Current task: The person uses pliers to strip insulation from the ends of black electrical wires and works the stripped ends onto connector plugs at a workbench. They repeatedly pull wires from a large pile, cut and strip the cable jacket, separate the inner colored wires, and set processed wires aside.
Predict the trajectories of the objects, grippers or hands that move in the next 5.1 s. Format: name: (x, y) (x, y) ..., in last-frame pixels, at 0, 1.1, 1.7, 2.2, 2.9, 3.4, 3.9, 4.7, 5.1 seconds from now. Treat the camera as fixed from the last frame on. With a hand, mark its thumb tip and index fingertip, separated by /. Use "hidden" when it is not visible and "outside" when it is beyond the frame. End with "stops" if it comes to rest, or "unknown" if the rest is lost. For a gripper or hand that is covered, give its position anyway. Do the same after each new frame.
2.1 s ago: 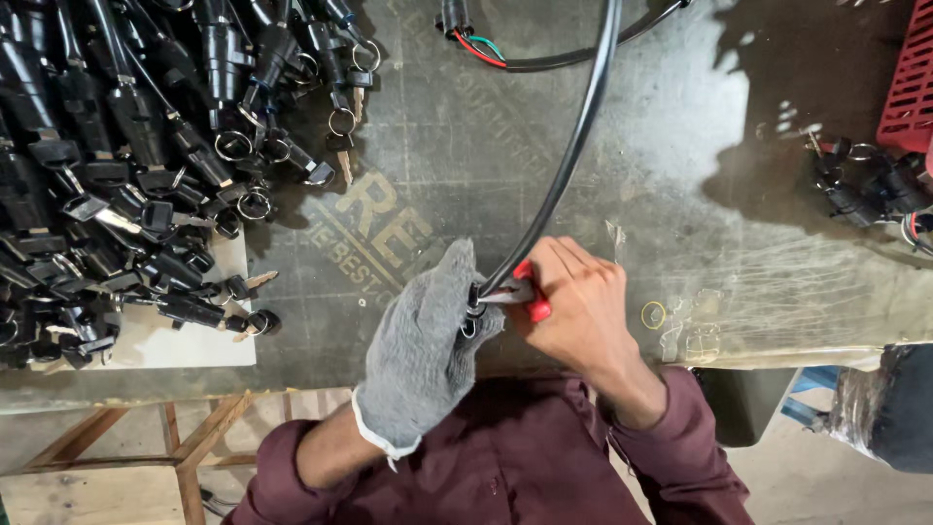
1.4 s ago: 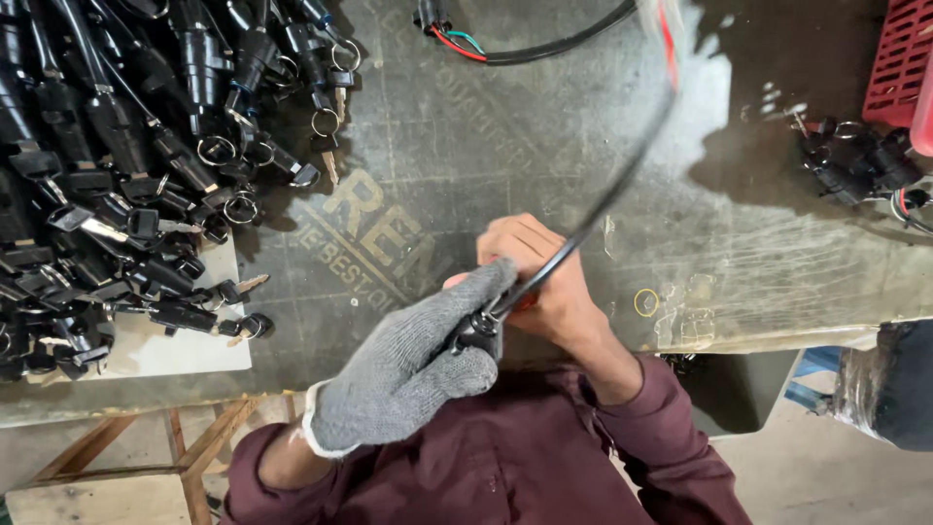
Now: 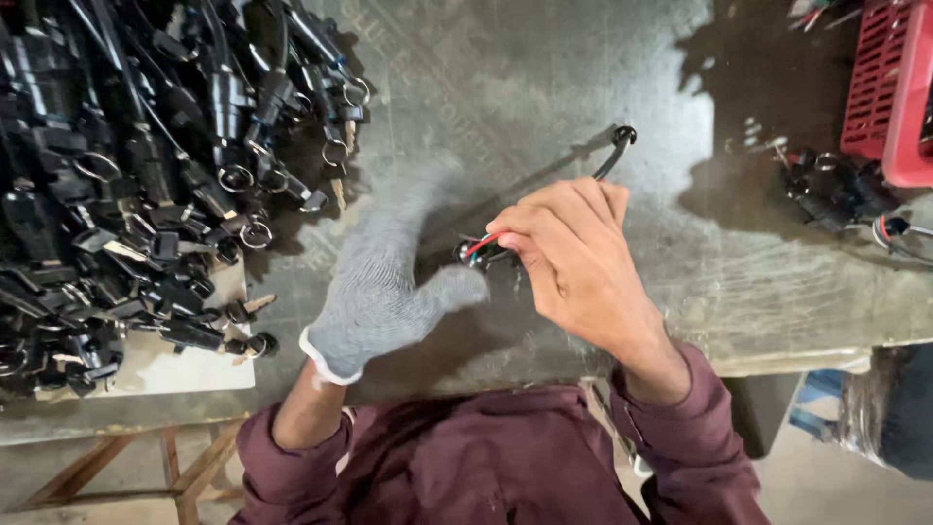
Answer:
ignition switch with black cable: (542, 222) (547, 264) (457, 336) (605, 413) (395, 254) (372, 316) (356, 277) (397, 316) (450, 197)
left hand: (478, 280)/(436, 177) (469, 305)/(470, 271) (373, 322)/(393, 309) (558, 445)/(578, 412) (451, 273)/(440, 239) (468, 319)/(449, 283) (476, 316)/(457, 284) (485, 375)/(483, 351) (482, 314)/(493, 283)
right hand: (514, 235)/(502, 226) (607, 253)/(567, 259) (451, 364)/(445, 332) outside/(776, 439) (480, 298)/(503, 243) (490, 302)/(497, 257) (507, 315)/(486, 272) (497, 356)/(460, 329) (494, 309)/(483, 277)

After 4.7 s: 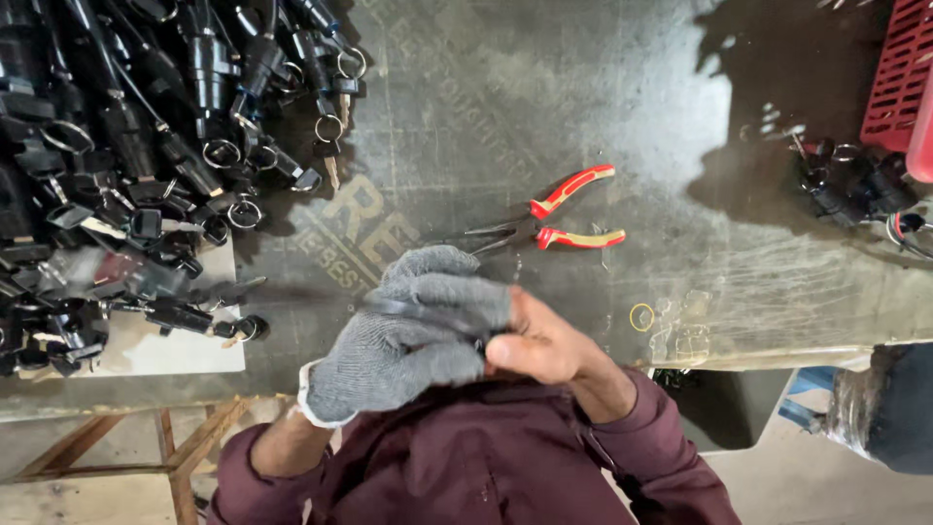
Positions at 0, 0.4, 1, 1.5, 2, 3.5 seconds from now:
red and yellow needle-nose pliers: (547, 223) (547, 223) (575, 228) (507, 296) (490, 295) (482, 266)
ignition switch with black cable: (386, 308) (448, 178) (482, 177) (532, 200) (483, 206) (419, 291)
left hand: (477, 370)/(476, 345) (477, 304)/(489, 272) (444, 300)/(461, 262) (448, 338)/(445, 301) (473, 340)/(435, 263) (440, 325)/(412, 263)
right hand: (489, 347)/(453, 316) (488, 297)/(478, 262) (555, 240)/(570, 217) (501, 288)/(495, 256) (480, 306)/(489, 272) (483, 266)/(495, 243)

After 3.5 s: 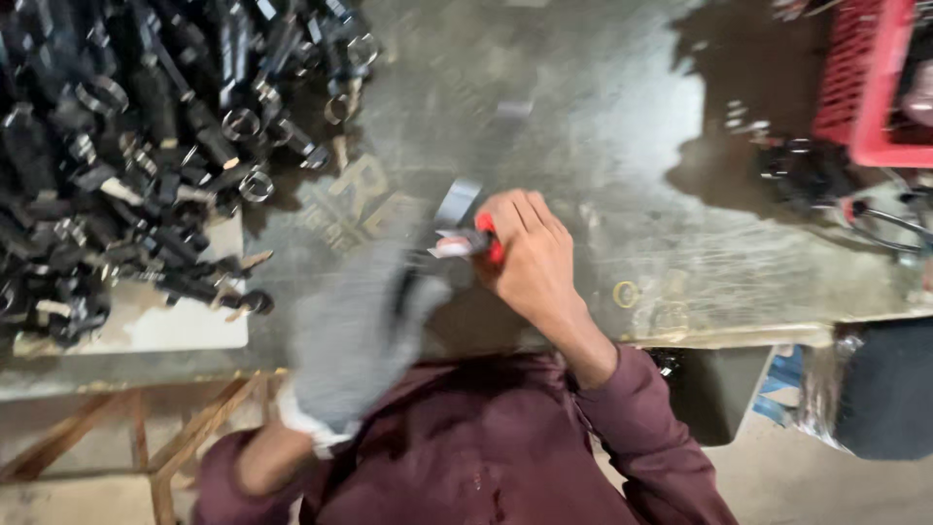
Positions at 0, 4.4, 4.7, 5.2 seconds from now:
red and yellow needle-nose pliers: (478, 242) (505, 174) stops
large pile of black keyed switches: (131, 146) (131, 146) (131, 146) (53, 137)
right hand: (477, 247)/(490, 223) outside (611, 70)/(652, 35) outside

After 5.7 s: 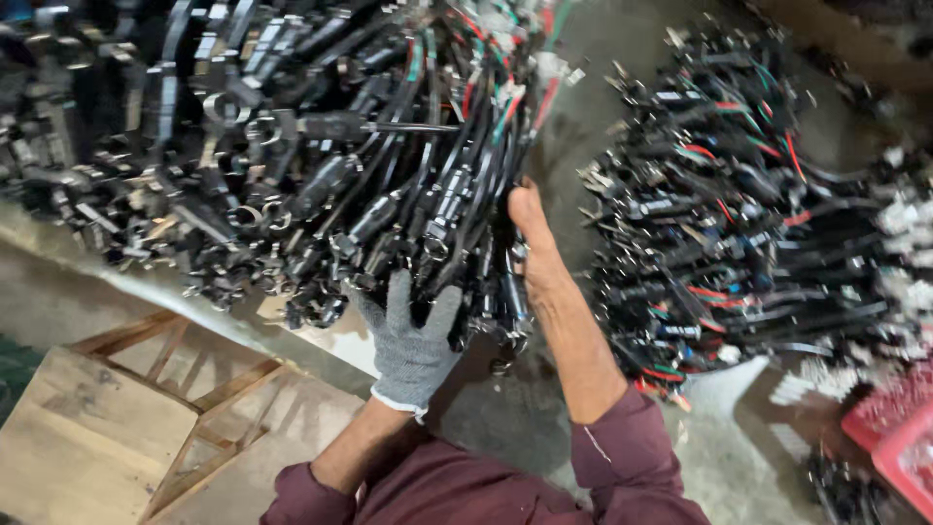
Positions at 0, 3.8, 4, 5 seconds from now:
large pile of black keyed switches: (292, 153) (263, 106) (337, 146) (337, 146)
pile of switches with exposed colored wires and white plugs: (744, 233) (744, 233) (744, 233) (736, 262)
right hand: (517, 181)/(493, 160) (228, 248)/(228, 183) (431, 350)/(430, 308) (674, 306)/(734, 356)

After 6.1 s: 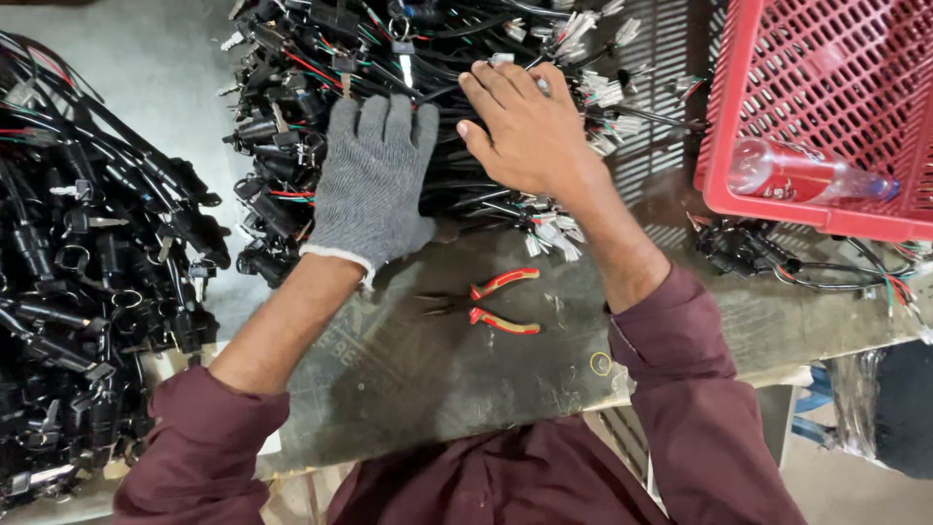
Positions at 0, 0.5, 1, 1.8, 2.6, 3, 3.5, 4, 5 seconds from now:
ignition switch with black cable: hidden hidden hidden hidden (498, 316) (422, 454) (359, 390) (532, 479) (374, 411)
pile of switches with exposed colored wires and white plugs: (423, 124) (403, 113) (398, 117) (413, 149) (432, 219) stops
left hand: (436, 224)/(416, 100) (445, 227)/(434, 111) (465, 181)/(458, 87) (430, 219)/(343, 123) (473, 372)/(480, 353) (472, 377)/(491, 365) (347, 416)/(360, 391) (518, 513)/(529, 487) (465, 410)/(429, 363)

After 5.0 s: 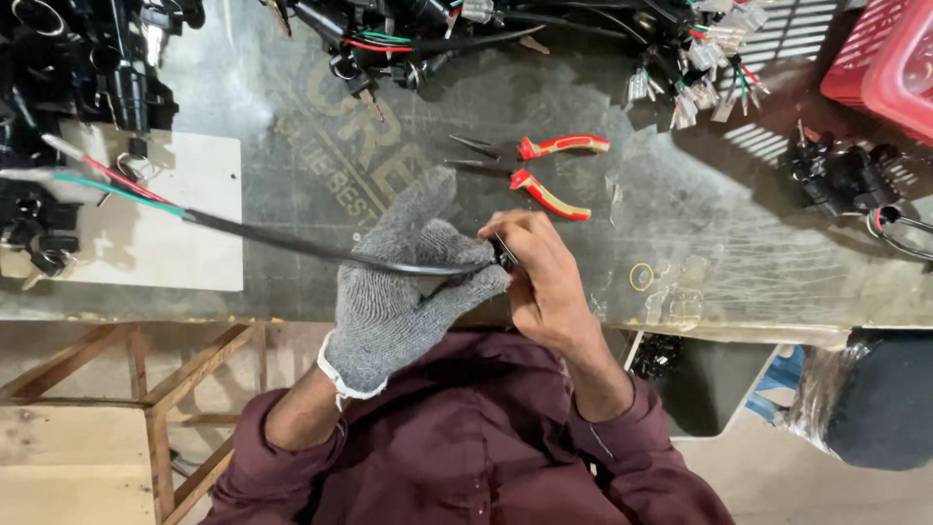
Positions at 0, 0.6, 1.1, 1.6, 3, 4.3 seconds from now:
red and yellow needle-nose pliers: (529, 165) (529, 165) (529, 165) (529, 165) (504, 246) (492, 275)
ignition switch with black cable: (372, 262) (377, 240) (386, 205) (387, 231) (536, 186) (507, 191)
left hand: (488, 283)/(457, 215) (471, 275)/(467, 248) (469, 262)/(437, 186) (484, 286)/(500, 234) (463, 315)/(458, 227) (463, 300)/(433, 227)
right hand: (522, 279)/(500, 239) (489, 268)/(485, 236) (483, 263)/(482, 225) (492, 257)/(470, 234) (499, 259)/(494, 236) (481, 286)/(501, 254)

